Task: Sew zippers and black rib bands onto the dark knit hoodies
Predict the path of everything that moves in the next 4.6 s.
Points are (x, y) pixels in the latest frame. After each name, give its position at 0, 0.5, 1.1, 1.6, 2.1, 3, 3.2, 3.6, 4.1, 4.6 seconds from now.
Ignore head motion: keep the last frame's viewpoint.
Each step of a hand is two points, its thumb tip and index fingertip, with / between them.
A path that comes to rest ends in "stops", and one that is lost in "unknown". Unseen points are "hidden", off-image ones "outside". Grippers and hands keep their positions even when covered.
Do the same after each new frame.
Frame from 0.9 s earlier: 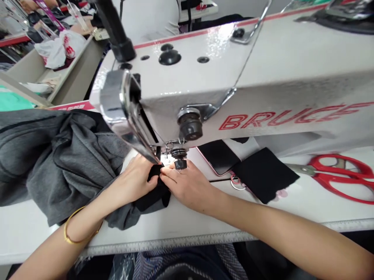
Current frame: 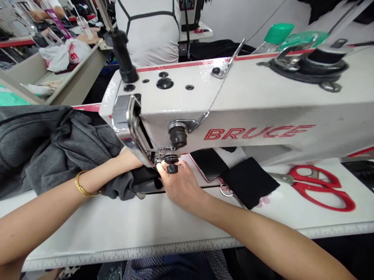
dark grey knit hoodie: (67, 148) (46, 152) (28, 165) (28, 152) (25, 160) (35, 161) (34, 162) (38, 155) (45, 152) (38, 149)
black rib cuff: (147, 176) (147, 170) (141, 163) (141, 164) (153, 178) (152, 172) (155, 173) (154, 171) (155, 170) (153, 167)
right hand: (166, 174)/(162, 175) (160, 173)/(162, 171) (158, 170)/(159, 165) (149, 185)/(150, 188) (150, 206)/(150, 202) (148, 183)/(147, 174) (149, 192)/(151, 195) (145, 201)/(158, 207) (150, 195)/(156, 196) (152, 183)/(155, 185)

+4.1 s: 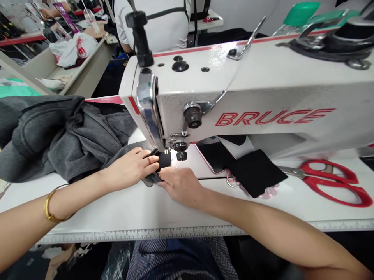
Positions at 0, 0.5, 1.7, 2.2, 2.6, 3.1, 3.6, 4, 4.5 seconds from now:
dark grey knit hoodie: (64, 138) (60, 134) (95, 138) (124, 147) (145, 154) (64, 136) stops
black rib cuff: (163, 160) (161, 157) (155, 155) (159, 163) (164, 170) (163, 160) (159, 157) (163, 161) (159, 157)
left hand: (150, 167)/(155, 167) (156, 164)/(144, 162) (148, 166)/(148, 168) unknown
right hand: (158, 183)/(164, 184) (160, 172)/(163, 174) (154, 168)/(154, 168) unknown

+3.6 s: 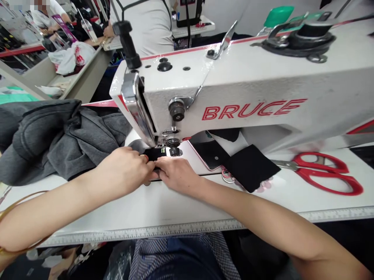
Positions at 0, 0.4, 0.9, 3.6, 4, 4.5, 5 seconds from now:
dark grey knit hoodie: (61, 140) (61, 140) (60, 139) (52, 152) (41, 140) hidden hidden
left hand: (157, 174)/(144, 174) (155, 178)/(149, 177) (144, 167)/(143, 166) (46, 128)/(31, 99) (118, 130)/(116, 121) unknown
right hand: (160, 171)/(157, 172) (155, 178)/(158, 177) (158, 171)/(151, 167) (170, 162)/(165, 168) (170, 164)/(165, 169) (156, 174)/(151, 172) (112, 167)/(101, 151)

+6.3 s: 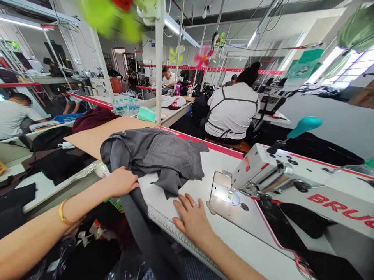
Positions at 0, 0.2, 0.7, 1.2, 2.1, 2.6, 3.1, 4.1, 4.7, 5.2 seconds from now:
dark grey knit hoodie: (155, 159) (152, 159) (154, 157) (156, 162) (169, 162) (181, 169) (177, 168) (168, 167) stops
black rib cuff: hidden (339, 277) (339, 277) (339, 277) (339, 277) (337, 275) (332, 277) (229, 262) (233, 257) (236, 279)
left hand: (141, 184)/(134, 185) (121, 185)/(120, 183) (111, 187)/(108, 184) (135, 189)/(129, 192) unknown
right hand: (174, 217)/(173, 201) (178, 217)/(176, 205) (165, 263)/(156, 254) (144, 230)/(148, 215) (186, 246)/(193, 243) (344, 279)/(337, 277) outside unknown

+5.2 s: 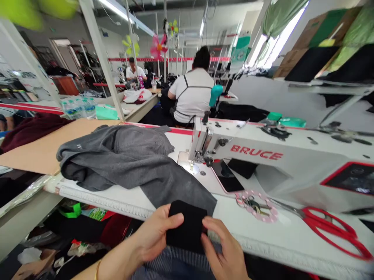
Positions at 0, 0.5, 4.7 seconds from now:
black rib cuff: (186, 226) (185, 230) (171, 264)
left hand: (185, 214)/(190, 211) (181, 221)/(182, 224) (170, 261)/(171, 258)
right hand: (207, 230)/(201, 221) (195, 237)/(187, 239) (184, 261)/(175, 258)

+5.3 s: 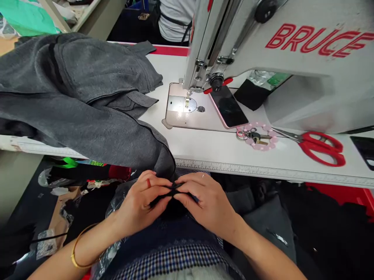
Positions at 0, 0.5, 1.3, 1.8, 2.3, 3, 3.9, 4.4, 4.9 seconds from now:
dark grey knit hoodie: (82, 97) (73, 97) (86, 93) (127, 83) (117, 72) (126, 71) (127, 78) (117, 71) (72, 94)
black rib cuff: (173, 201) (166, 210) (175, 125) (183, 116) (183, 117) (181, 118) (174, 119) (178, 118) (174, 123)
left hand: (169, 194)/(174, 192) (160, 197)/(165, 195) (186, 109)/(182, 111) (184, 119)/(197, 108) (185, 118)/(182, 124) (184, 115)/(187, 119) (177, 113)/(181, 116) (180, 114)/(182, 118) (180, 116)/(182, 111)
right hand: (178, 192)/(176, 193) (172, 198)/(172, 198) (188, 118)/(191, 126) (191, 119)/(188, 121) (190, 127)/(185, 119) (192, 117)/(190, 122) (189, 120)/(189, 123) (189, 119)/(186, 120) (185, 123)/(179, 119)

